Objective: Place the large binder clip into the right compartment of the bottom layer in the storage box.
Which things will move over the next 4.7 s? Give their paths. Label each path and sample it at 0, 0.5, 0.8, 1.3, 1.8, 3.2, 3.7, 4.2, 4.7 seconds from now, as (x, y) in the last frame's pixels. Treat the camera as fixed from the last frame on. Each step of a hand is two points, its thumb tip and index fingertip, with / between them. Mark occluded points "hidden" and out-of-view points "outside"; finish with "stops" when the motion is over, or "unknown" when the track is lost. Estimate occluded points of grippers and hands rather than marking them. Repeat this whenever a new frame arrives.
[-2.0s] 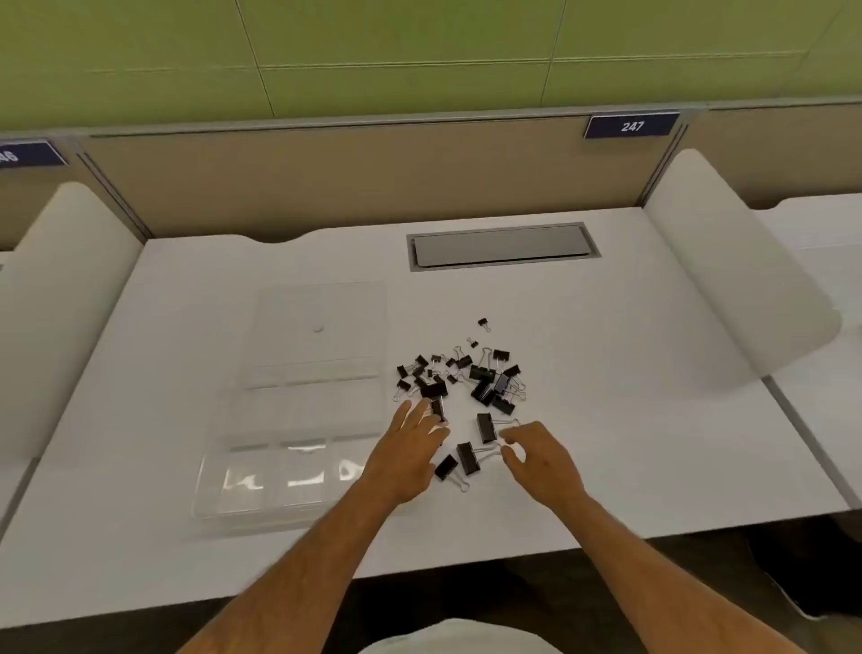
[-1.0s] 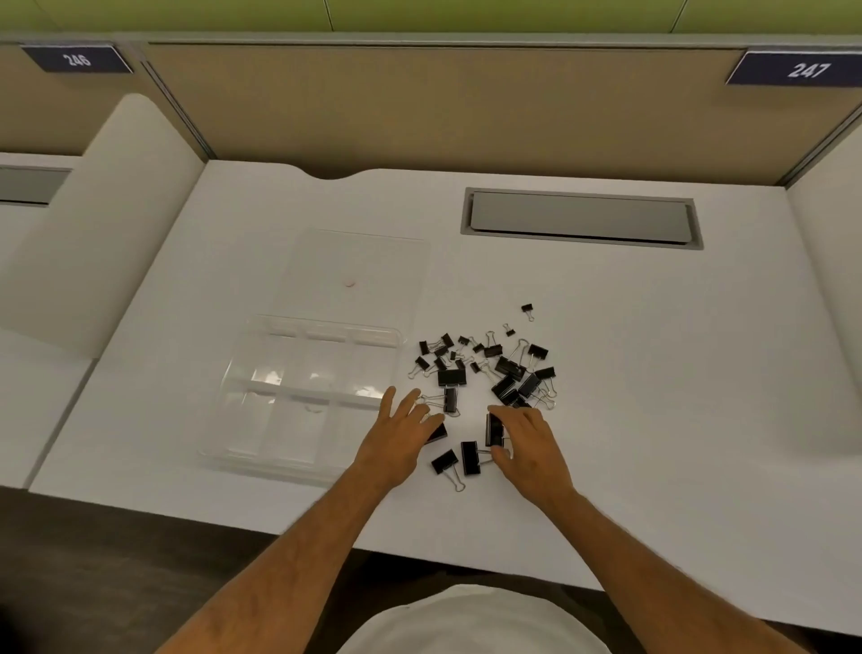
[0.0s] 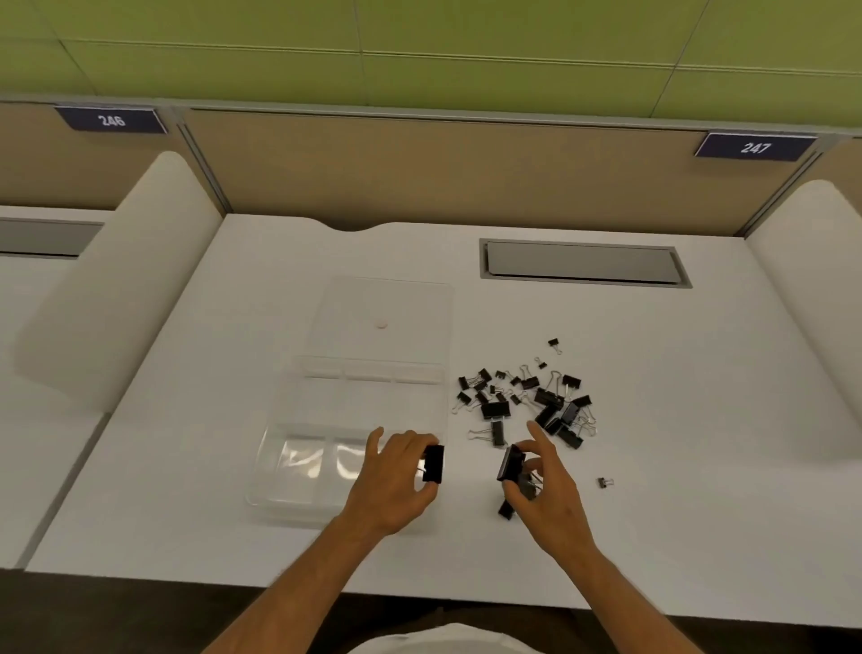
large black binder clip: (432, 463) (415, 468) (419, 471) (418, 486) stops
large black binder clip: (512, 464) (484, 489) (490, 486) (414, 463) (396, 469) stops
large black binder clip: (527, 487) (527, 487) (527, 487) (527, 487) (527, 487) (546, 476) (599, 458) (610, 459) (561, 449)
left hand: (434, 477)/(436, 445) (421, 483)/(408, 426) (420, 474)/(405, 416) (391, 495)/(369, 427) (391, 492)/(368, 427) (490, 470)/(477, 422) (516, 416)/(505, 397) (514, 422)/(514, 409) (499, 410)/(494, 379)
right hand: (506, 483)/(529, 425) (473, 508)/(504, 443) (476, 508)/(504, 441) (407, 483)/(411, 418) (412, 487)/(419, 420) (550, 495)/(542, 441) (600, 473)/(613, 417) (609, 476)/(627, 417) (556, 466)/(564, 417)

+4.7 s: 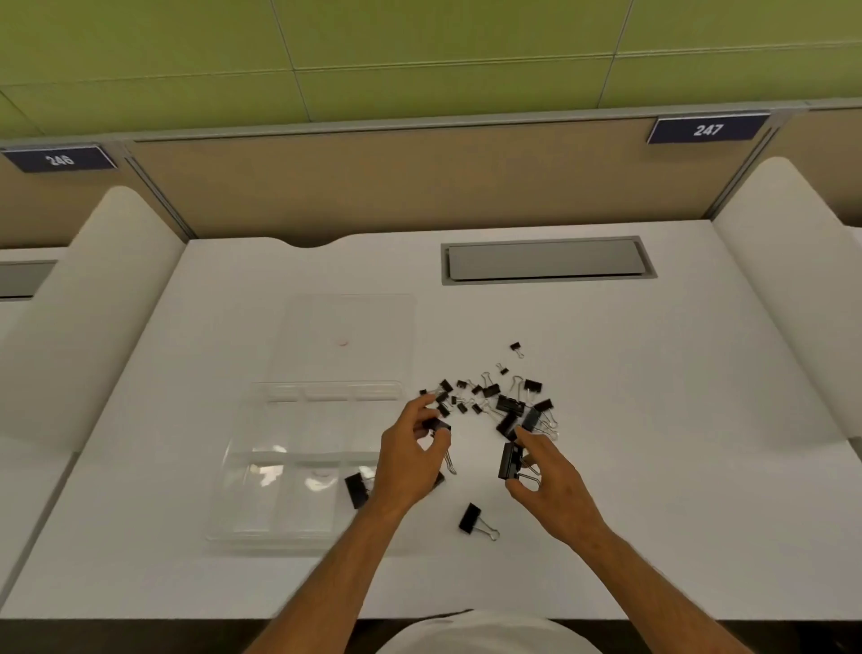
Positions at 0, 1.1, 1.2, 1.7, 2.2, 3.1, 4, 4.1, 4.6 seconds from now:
large black binder clip: (510, 461) (390, 501) (386, 499) (376, 482) stops
large black binder clip: (435, 426) (322, 477) (320, 475) (316, 486) (329, 488) (361, 489) (360, 468) stops
left hand: (440, 429)/(434, 398) (320, 498)/(298, 451) (317, 496)/(297, 450) (310, 495)/(301, 458) (329, 510)/(322, 463) (366, 497)/(362, 452) (419, 482)/(414, 443) (430, 484)/(425, 444) (440, 487)/(435, 451)
right hand: (504, 480)/(511, 429) (376, 519)/(392, 459) (372, 518)/(386, 459) (367, 486)/(394, 435) (416, 503)/(429, 456) (453, 533)/(472, 488) (536, 442)/(527, 425) (542, 424)/(531, 411) (518, 409)/(505, 391)

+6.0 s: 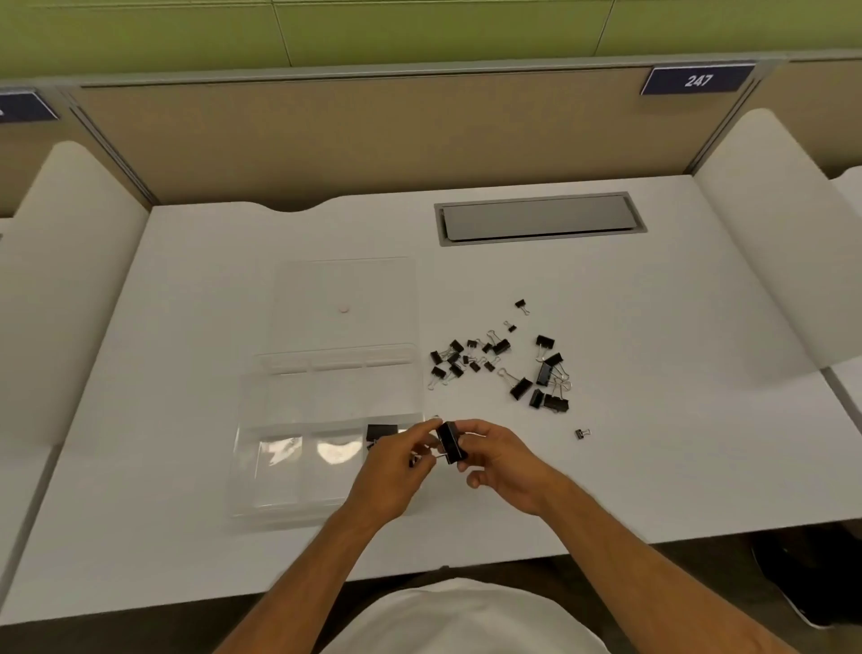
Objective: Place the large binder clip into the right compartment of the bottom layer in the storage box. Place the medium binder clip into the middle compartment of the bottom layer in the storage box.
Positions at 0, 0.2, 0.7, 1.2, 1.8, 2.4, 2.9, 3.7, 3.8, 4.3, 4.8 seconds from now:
large black binder clip: (450, 442) (427, 456) (379, 449) (384, 463) (377, 469) (392, 466) stops
left hand: (429, 456)/(438, 420) (408, 470)/(420, 438) (365, 464)/(363, 429) (376, 481)/(373, 437) (357, 476)/(358, 433) (384, 487)/(384, 448) (422, 467)/(421, 426) (509, 438)/(498, 395) (511, 429)/(505, 387) (511, 397)/(532, 371) (520, 398)/(517, 372)
right hand: (458, 448)/(445, 436) (437, 462)/(426, 447) (469, 473)/(463, 457) (492, 482)/(485, 468) (498, 483)/(489, 471) (505, 483)/(504, 458) (518, 482)/(534, 434) (567, 438)/(579, 388) (569, 436)/(581, 389) (596, 426)/(605, 393) (558, 383)/(558, 361)

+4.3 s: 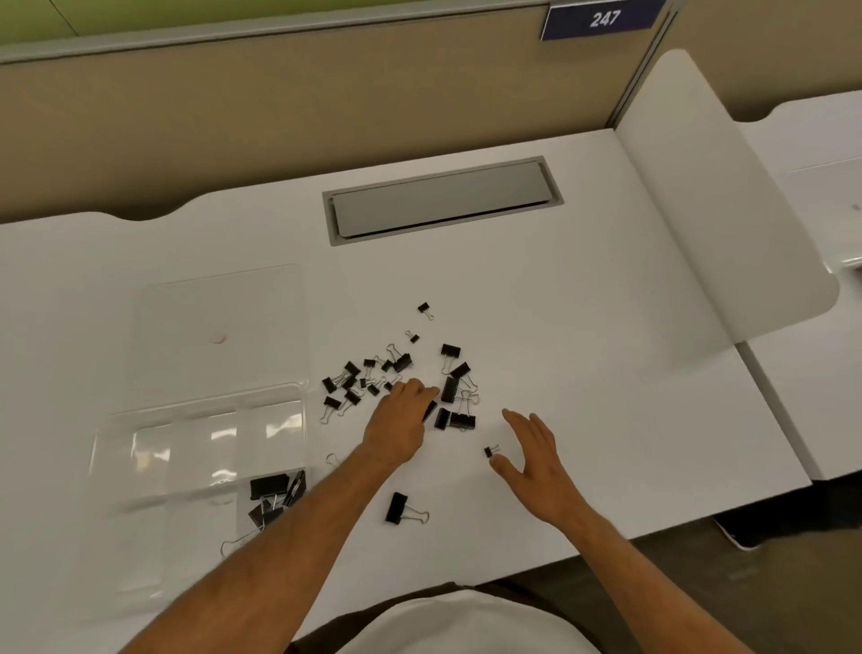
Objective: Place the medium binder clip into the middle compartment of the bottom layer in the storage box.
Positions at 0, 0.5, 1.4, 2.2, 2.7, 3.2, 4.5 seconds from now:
medium black binder clip: (430, 410) (412, 412) (388, 451) (298, 496) (189, 538) (208, 527) (209, 522)
black binder clip: (450, 390) (451, 389) (447, 401) (346, 475) (278, 516) (264, 519) hidden
left hand: (412, 421)/(434, 388) (414, 430)/(410, 400) (399, 474)/(386, 438) (298, 524)/(287, 486) (183, 572)/(169, 527) (197, 549)/(167, 491) (186, 555)/(170, 509)
right hand: (495, 454)/(507, 411) (458, 403)/(460, 376) (447, 422)/(448, 390) (338, 503)/(334, 467) (258, 551)/(257, 513) (241, 556)/(246, 493) (226, 556)/(228, 546)

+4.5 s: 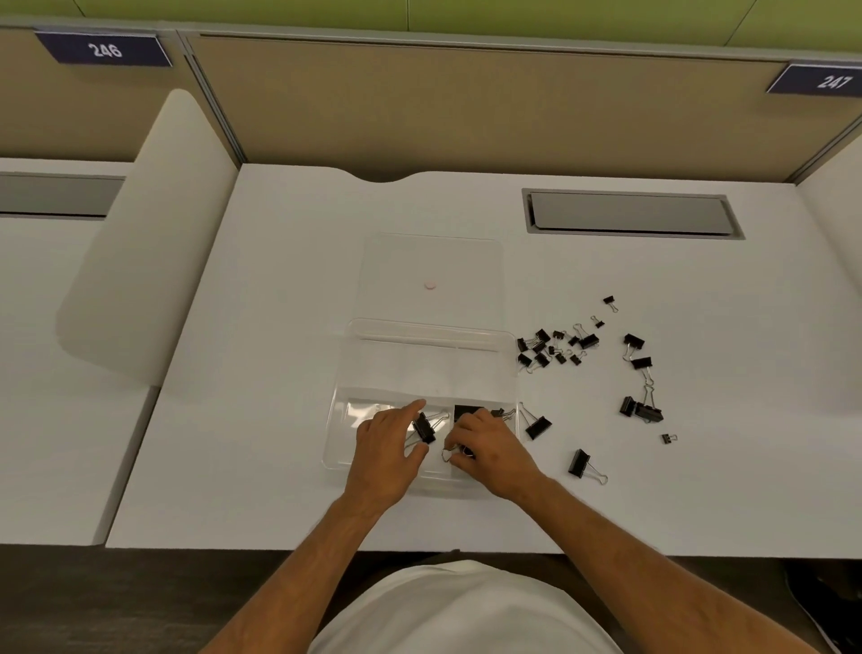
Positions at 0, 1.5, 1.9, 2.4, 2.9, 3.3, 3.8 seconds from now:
medium black binder clip: (537, 427) (537, 427) (537, 427) (537, 427) (537, 427) (540, 422) (553, 437)
black binder clip: (649, 413) (649, 413) (649, 413) (649, 413) (644, 418) (671, 417) (674, 421)
left hand: (426, 442)/(419, 400) (544, 439)/(537, 398) (596, 440)/(585, 401) (594, 444)/(587, 405) (574, 466)/(564, 426) (548, 457)/(564, 413) (561, 451)/(566, 428)
right hand: (450, 455)/(448, 448) (592, 424)/(581, 399) (654, 429)/(643, 412) (671, 430)/(663, 408) (641, 420)/(649, 419) (676, 433)/(671, 398) (681, 439)/(676, 385)

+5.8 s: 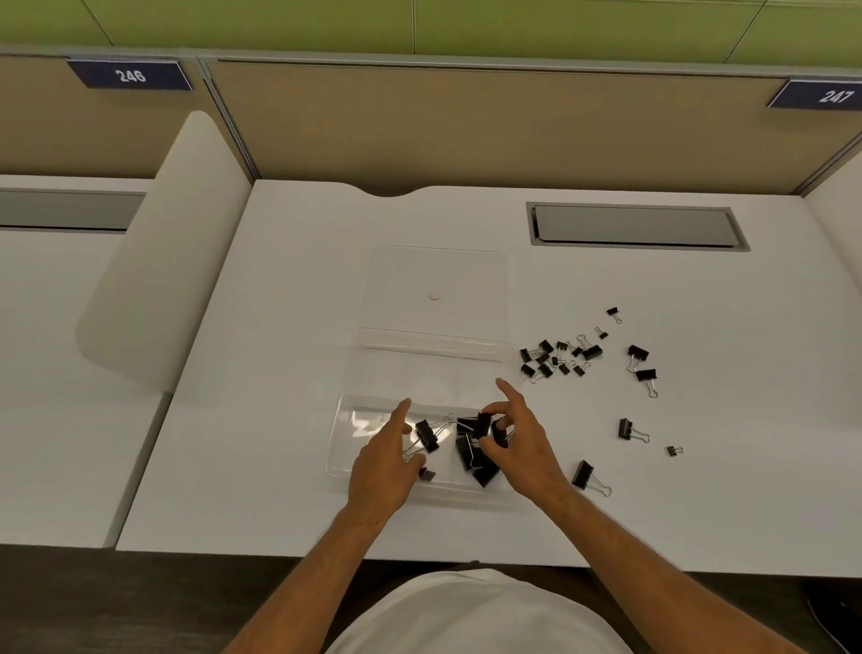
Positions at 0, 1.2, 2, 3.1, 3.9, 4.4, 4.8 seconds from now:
medium black binder clip: (582, 475) hidden (598, 478) (484, 461) (445, 456) (447, 454) (452, 449)
left hand: (421, 457)/(404, 401) (505, 457)/(506, 410) (579, 483)/(589, 463) (468, 470)/(459, 427) (408, 477)/(398, 443) (460, 460)/(451, 440) (430, 446)/(428, 424)
right hand: (481, 442)/(494, 383) (577, 439)/(577, 399) (667, 465)/(661, 427) (507, 468)/(502, 454) (448, 461)/(447, 438) (486, 459)/(476, 440) (534, 445)/(519, 430)

